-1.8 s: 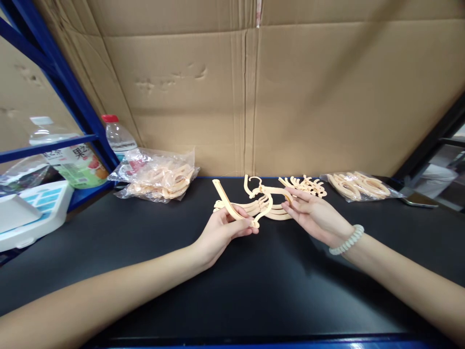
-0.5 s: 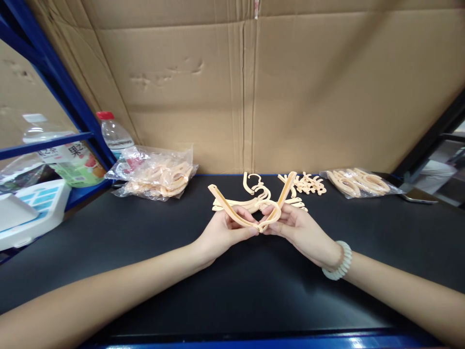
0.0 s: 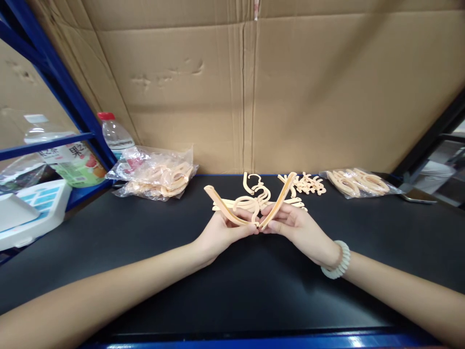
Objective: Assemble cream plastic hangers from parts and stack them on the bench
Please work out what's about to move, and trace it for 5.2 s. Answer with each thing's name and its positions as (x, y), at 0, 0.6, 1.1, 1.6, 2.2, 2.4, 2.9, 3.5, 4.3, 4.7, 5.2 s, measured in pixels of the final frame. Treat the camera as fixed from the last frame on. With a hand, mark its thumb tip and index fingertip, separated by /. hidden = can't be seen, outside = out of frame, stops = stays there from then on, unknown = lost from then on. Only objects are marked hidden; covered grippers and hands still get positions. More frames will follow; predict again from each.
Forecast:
cream plastic hanger: (254, 221) (257, 230) (257, 226) (254, 222) (245, 211) (258, 203) (263, 211) stops
cream hanger arm: (280, 203) (274, 208) (269, 209) (269, 204) (274, 214) (281, 214) (286, 217) hidden hidden hidden hidden
left hand: (260, 229)/(258, 224) (263, 241)/(262, 236) (264, 241)/(259, 236) (263, 236)/(258, 229) (239, 206)/(236, 205) (230, 200)/(227, 196) (226, 215)/(224, 212) (244, 225)/(250, 207) (240, 219)/(244, 204) unknown
right hand: (265, 223)/(264, 214) (265, 229)/(263, 226) (262, 236)/(260, 232) (257, 235)/(256, 225) (288, 213)/(290, 210) (296, 210)/(300, 210) (302, 214)/(308, 215) (281, 221)/(277, 194) (274, 223)/(270, 203) stops

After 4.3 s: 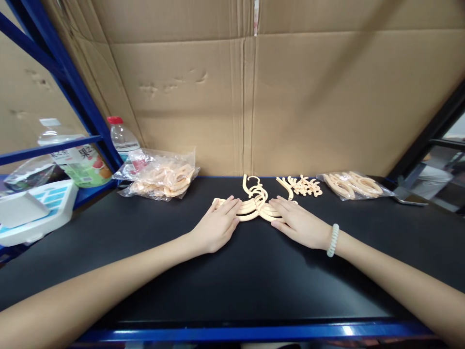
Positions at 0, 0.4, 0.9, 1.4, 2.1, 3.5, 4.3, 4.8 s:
cream hanger hook: (256, 179) (256, 179) (256, 179) (256, 179) (256, 179) (279, 171) (286, 198) (275, 201)
cream hanger arm: (245, 185) (245, 185) (245, 185) (245, 185) (245, 185) (237, 180) (240, 212) (238, 214)
right hand: (272, 222)/(268, 204) (271, 222)/(268, 203) (271, 223)/(267, 205) (269, 224)/(267, 205) (275, 205)/(271, 197) (271, 175)/(276, 181) (271, 212)/(270, 212) (267, 212)/(263, 216)

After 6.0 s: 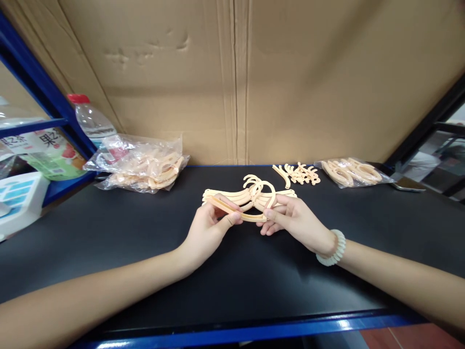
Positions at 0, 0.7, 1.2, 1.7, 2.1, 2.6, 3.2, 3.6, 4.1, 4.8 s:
cream hanger hook: (270, 197) (266, 201) (262, 198) (249, 195) (250, 194) (268, 196) (258, 195) (256, 198) (256, 213) (248, 215)
cream hanger arm: (235, 211) (235, 211) (231, 204) (227, 202) (228, 199) (225, 203) (222, 204) (221, 206) (229, 208) (227, 211)
cream hanger arm: (284, 175) (284, 175) (284, 175) (281, 173) (286, 171) (279, 172) (280, 181) (275, 184) (267, 195) (266, 205)
left hand: (245, 214)/(239, 212) (246, 206)/(239, 205) (258, 220)/(249, 214) (254, 217)/(244, 213) (254, 213)/(248, 213) (252, 213)/(251, 213) (255, 216)/(249, 207) (257, 221)/(251, 213) (261, 231)/(255, 225) (260, 235)/(248, 229)
right hand: (260, 210)/(263, 211) (259, 210)/(264, 220) (264, 195)/(262, 203) (289, 182)/(284, 186) (290, 172)/(285, 169) (296, 171)/(290, 166) (275, 196)/(289, 186) (268, 205)/(269, 182) (259, 218)/(252, 212) (253, 227)/(253, 227)

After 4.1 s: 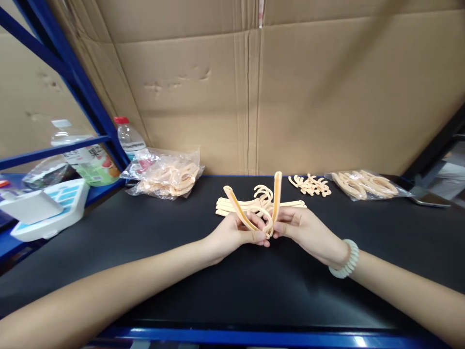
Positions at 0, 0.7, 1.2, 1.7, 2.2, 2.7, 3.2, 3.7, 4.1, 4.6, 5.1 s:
cream hanger hook: (267, 219) (260, 220) (263, 220) (263, 209) (250, 187) (264, 204) (268, 211) (266, 206) (265, 204) hidden hidden
cream hanger arm: (242, 214) (240, 217) (240, 214) (243, 209) (221, 195) (230, 213) (243, 229) (245, 223) (248, 222) hidden hidden
cream hanger arm: (277, 204) (277, 211) (272, 211) (275, 205) (276, 207) (282, 226) (290, 234) (290, 228) (278, 226) hidden hidden
left hand: (271, 237)/(265, 232) (270, 240)/(259, 235) (267, 238)/(258, 232) (269, 229)/(260, 229) (231, 196)/(232, 196) (228, 219)/(232, 213) (237, 229)/(236, 229) (236, 221)/(236, 219) (259, 238)/(251, 207) (256, 218)/(247, 194) (255, 218)/(246, 194)
right hand: (269, 224)/(262, 219) (263, 233)/(263, 233) (263, 236)/(263, 231) (262, 229)/(267, 229) (289, 208)/(293, 208) (305, 225)/(313, 219) (312, 235)/(321, 228) (312, 231)/(315, 224) (268, 228)/(273, 202) (266, 210)/(267, 191) (266, 211)/(267, 192)

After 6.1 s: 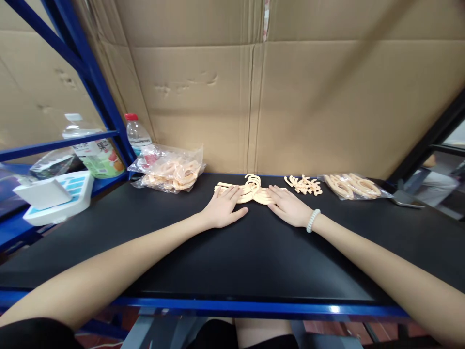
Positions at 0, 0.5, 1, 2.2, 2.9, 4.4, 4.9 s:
stack of cream hangers: (253, 193) (255, 190) (254, 188) (252, 187) (261, 186) stops
left hand: (248, 209)/(243, 190) (248, 208)/(244, 189) (244, 208)/(242, 189) (242, 209)/(248, 184) (252, 196)/(249, 183) (241, 197)/(242, 200) (241, 197)/(242, 199)
right hand: (268, 204)/(265, 190) (268, 203)/(266, 190) (268, 202)/(264, 189) (268, 204)/(263, 190) (280, 197)/(274, 187) (287, 201)/(279, 197) (287, 200)/(279, 198)

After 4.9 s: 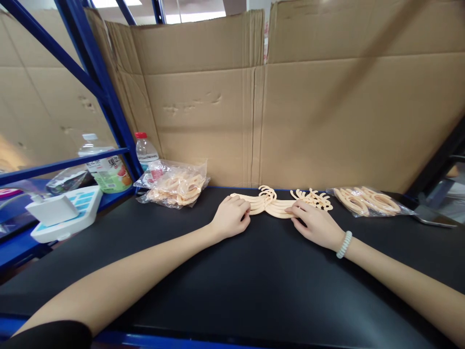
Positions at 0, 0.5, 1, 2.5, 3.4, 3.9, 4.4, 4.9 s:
small cream plastic clip: hidden hidden hidden hidden (327, 190) (313, 185) (305, 202) (307, 202)
left hand: (246, 213)/(247, 215) (245, 214)/(248, 215) (245, 214)/(248, 214) (249, 215)/(252, 212) (249, 214)/(251, 215) (247, 207)/(249, 207) (249, 205)/(255, 201) (249, 207)/(252, 206)
right hand: (295, 217)/(287, 214) (295, 217)/(288, 216) (294, 218)/(289, 219) (308, 201)/(305, 202) (324, 188)/(324, 187) (310, 197)/(312, 197) (304, 204)/(309, 206) (305, 206)/(303, 209)

